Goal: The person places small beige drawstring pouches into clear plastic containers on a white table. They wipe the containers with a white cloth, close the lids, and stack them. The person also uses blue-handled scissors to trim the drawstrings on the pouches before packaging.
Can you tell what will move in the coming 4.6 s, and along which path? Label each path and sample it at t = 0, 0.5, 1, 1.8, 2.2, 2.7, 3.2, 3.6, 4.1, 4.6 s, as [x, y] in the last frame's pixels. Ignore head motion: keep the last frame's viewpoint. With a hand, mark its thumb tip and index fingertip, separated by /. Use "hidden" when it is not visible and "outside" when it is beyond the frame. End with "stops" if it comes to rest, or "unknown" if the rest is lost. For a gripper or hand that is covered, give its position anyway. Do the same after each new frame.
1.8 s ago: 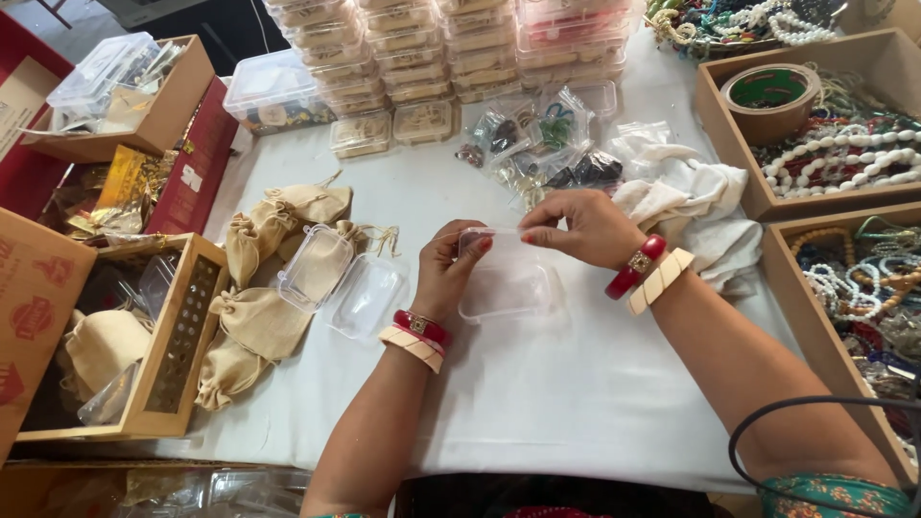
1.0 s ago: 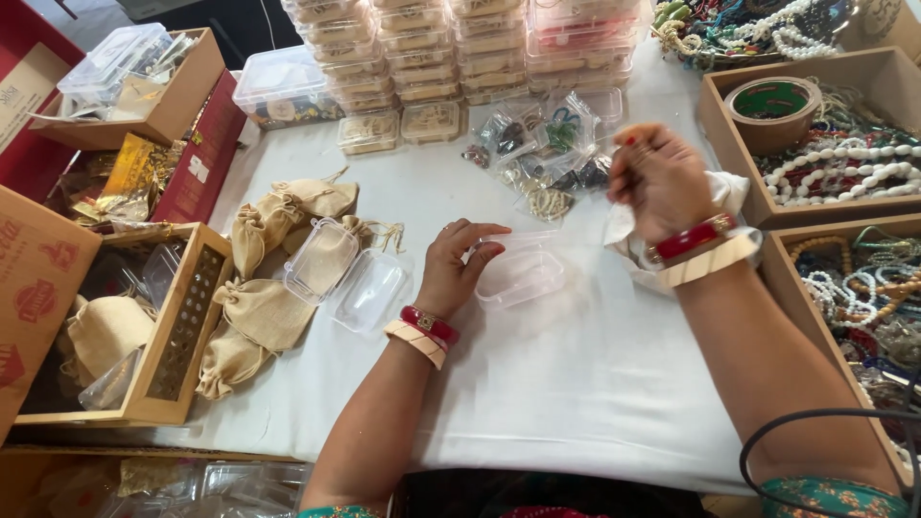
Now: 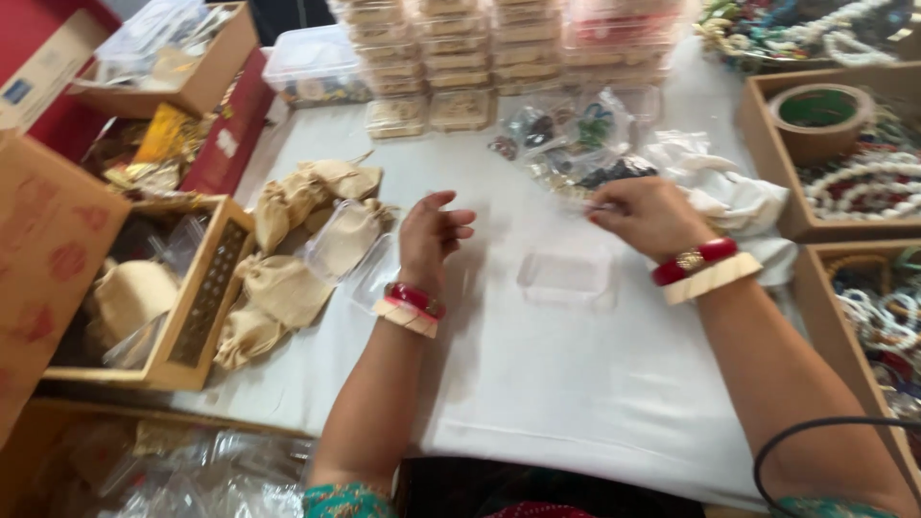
clear hinged plastic container: [567, 265] [573, 258] [572, 259] [562, 243] stops
clear hinged plastic container: [360, 263] [360, 263] [301, 291] [282, 304] stops
beige drawstring pouch: [350, 235] [350, 235] [350, 235] [389, 193] [530, 226] [518, 231] [508, 251] [513, 260] [531, 238] [505, 242]
left hand: [437, 200]/[446, 191] [421, 209]/[377, 165] [275, 261]/[260, 247] [386, 202]/[383, 189] [492, 216]/[504, 195] [487, 211]/[492, 190] [499, 223]/[499, 205] [518, 238]/[515, 223] [490, 212]/[495, 221] [505, 236]/[497, 207]
right hand: [588, 221]/[587, 211] [595, 237]/[596, 208] [595, 235]/[595, 202] [587, 189]/[587, 163] [541, 234]/[534, 188] [533, 230]/[531, 175] [539, 219]/[524, 206] [535, 216]/[544, 212] [560, 189]/[569, 189] [514, 248]/[511, 206]

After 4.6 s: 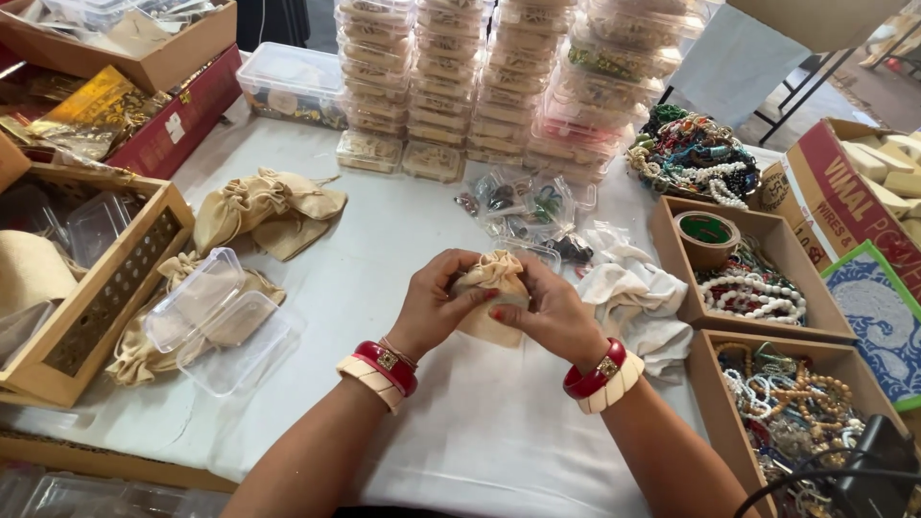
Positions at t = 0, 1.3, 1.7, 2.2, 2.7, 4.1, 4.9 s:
clear hinged plastic container: [538, 308] [538, 308] [539, 307] [527, 316] [524, 326] [536, 318] [527, 321]
beige drawstring pouch: [492, 298] [550, 234] [530, 295] [520, 309] [517, 320] [530, 319] [526, 319]
left hand: [490, 293]/[486, 266] [488, 294]/[484, 251] [499, 323]/[508, 309] [502, 335]/[496, 315] [511, 334]/[510, 297] [509, 343]/[512, 322] [495, 336]/[499, 319]
right hand: [499, 305]/[500, 268] [572, 251]/[568, 238] [553, 294]/[544, 287] [541, 315]/[533, 305] [541, 325]/[537, 318] [568, 312]/[564, 285] [542, 358]/[544, 332]

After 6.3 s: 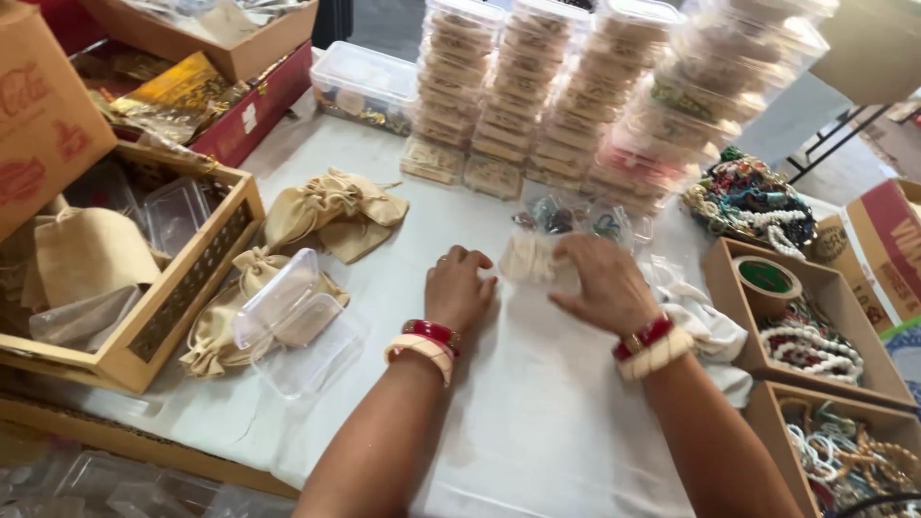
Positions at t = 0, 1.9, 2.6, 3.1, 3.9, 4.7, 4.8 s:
clear hinged plastic container: [535, 262] [523, 169] stops
clear hinged plastic container: [298, 324] [283, 312] [582, 330] [598, 312] [577, 307] [592, 325] [588, 325]
beige drawstring pouch: [535, 260] [523, 169] stops
white wiping cloth: [694, 328] [671, 322] [666, 350] [599, 355] [621, 362] [563, 397] [563, 398]
left hand: [492, 279]/[487, 265] [402, 273]/[359, 260] [571, 362]/[594, 336] [561, 337]/[560, 314] [560, 354]/[517, 277] [542, 377]/[561, 293] [543, 378]/[554, 294]
right hand: [550, 295]/[560, 254] [688, 306]/[699, 297] [660, 312]/[654, 316] [597, 336]/[589, 307] [656, 352]/[644, 346] [558, 377]/[548, 338] [562, 377]/[548, 343]

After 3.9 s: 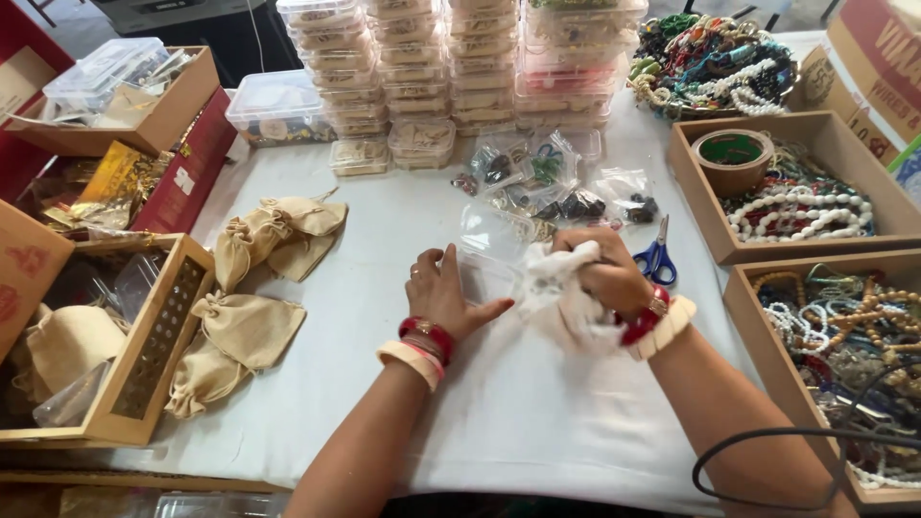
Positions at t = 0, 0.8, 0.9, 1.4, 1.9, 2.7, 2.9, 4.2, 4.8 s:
clear hinged plastic container: [492, 259] [511, 271] [510, 272] [517, 272] [513, 268] [518, 266] [516, 279] [492, 236] [466, 275]
white wiping cloth: [564, 295] [506, 346] [509, 347] [528, 359] [604, 280] [515, 308] [537, 307] [513, 288] [499, 298]
left hand: [504, 305]/[446, 246] [493, 332]/[487, 249] [495, 332]/[484, 251] [503, 335]/[479, 267] [475, 262]/[473, 284] [505, 280]/[503, 288] [484, 269]/[500, 273] [460, 259]/[479, 248] [411, 260]/[491, 238]
right hand: [580, 278]/[567, 276] [496, 329]/[477, 296] [501, 328]/[478, 300] [527, 322]/[508, 306] [555, 273]/[547, 258] [535, 252]/[534, 222] [569, 231]/[542, 242] [545, 243]/[553, 227] [508, 276]/[510, 261]

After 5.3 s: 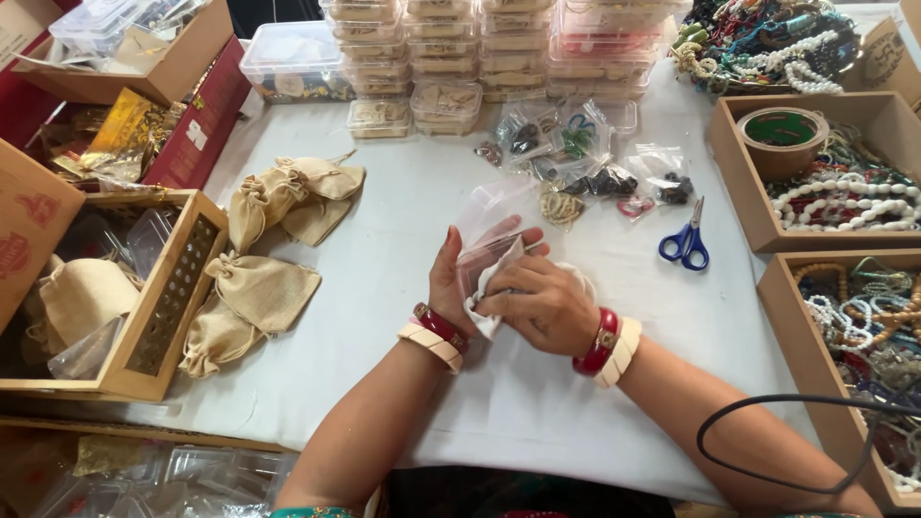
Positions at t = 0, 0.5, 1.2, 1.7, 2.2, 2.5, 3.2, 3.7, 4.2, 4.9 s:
clear hinged plastic container: [498, 242] [495, 252] [516, 278] [515, 277] [490, 261] [475, 250] [505, 275] [514, 270] [509, 270] [519, 269]
beige drawstring pouch: [268, 289] [268, 289] [268, 289] [268, 289] [268, 289] [268, 289] [268, 289] [272, 298] [461, 240] [525, 269]
white wiping cloth: [515, 288] [547, 273] [569, 281] [570, 280] [690, 288] [710, 262] stops
left hand: [446, 226]/[518, 217] [436, 218]/[505, 212] [493, 245]/[516, 220] [476, 257]/[498, 211] [433, 236]/[462, 189] [444, 243]/[437, 184] [462, 224]/[436, 188] [242, 271]/[188, 270] [452, 243]/[420, 208] [527, 294]/[521, 251]
right hand: [501, 313]/[484, 310] [551, 264]/[533, 255] [545, 241]/[540, 228] [543, 266]/[532, 259] [659, 219]/[673, 220] [644, 234]/[652, 191] [561, 274]/[526, 275] [557, 283]/[534, 285] [532, 291]/[510, 270] [538, 266]/[540, 242]

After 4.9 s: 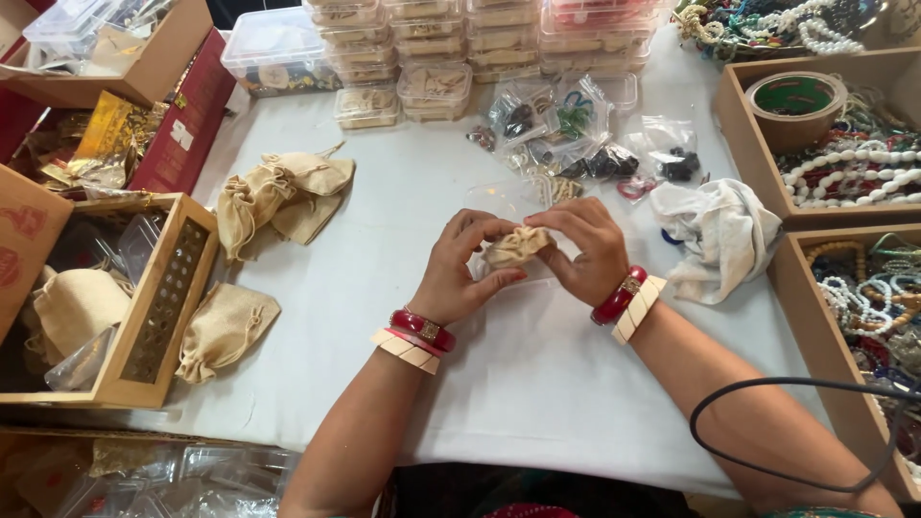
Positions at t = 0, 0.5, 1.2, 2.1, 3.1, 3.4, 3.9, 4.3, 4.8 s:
beige drawstring pouch: [518, 248] [519, 257] [522, 246] [515, 261] [515, 250] [514, 258] [514, 272] stops
left hand: [521, 274]/[513, 229] [507, 263]/[502, 233] [504, 261]/[510, 228] [506, 289]/[492, 226] [501, 287]/[499, 256] [509, 271]/[493, 269] stops
right hand: [533, 243]/[534, 219] [540, 253]/[549, 246] [533, 260]/[530, 231] [533, 257]/[524, 219] [546, 264]/[548, 251] [538, 253]/[542, 236] [529, 265]/[529, 258] [537, 265]/[534, 256] [558, 226]/[553, 219]

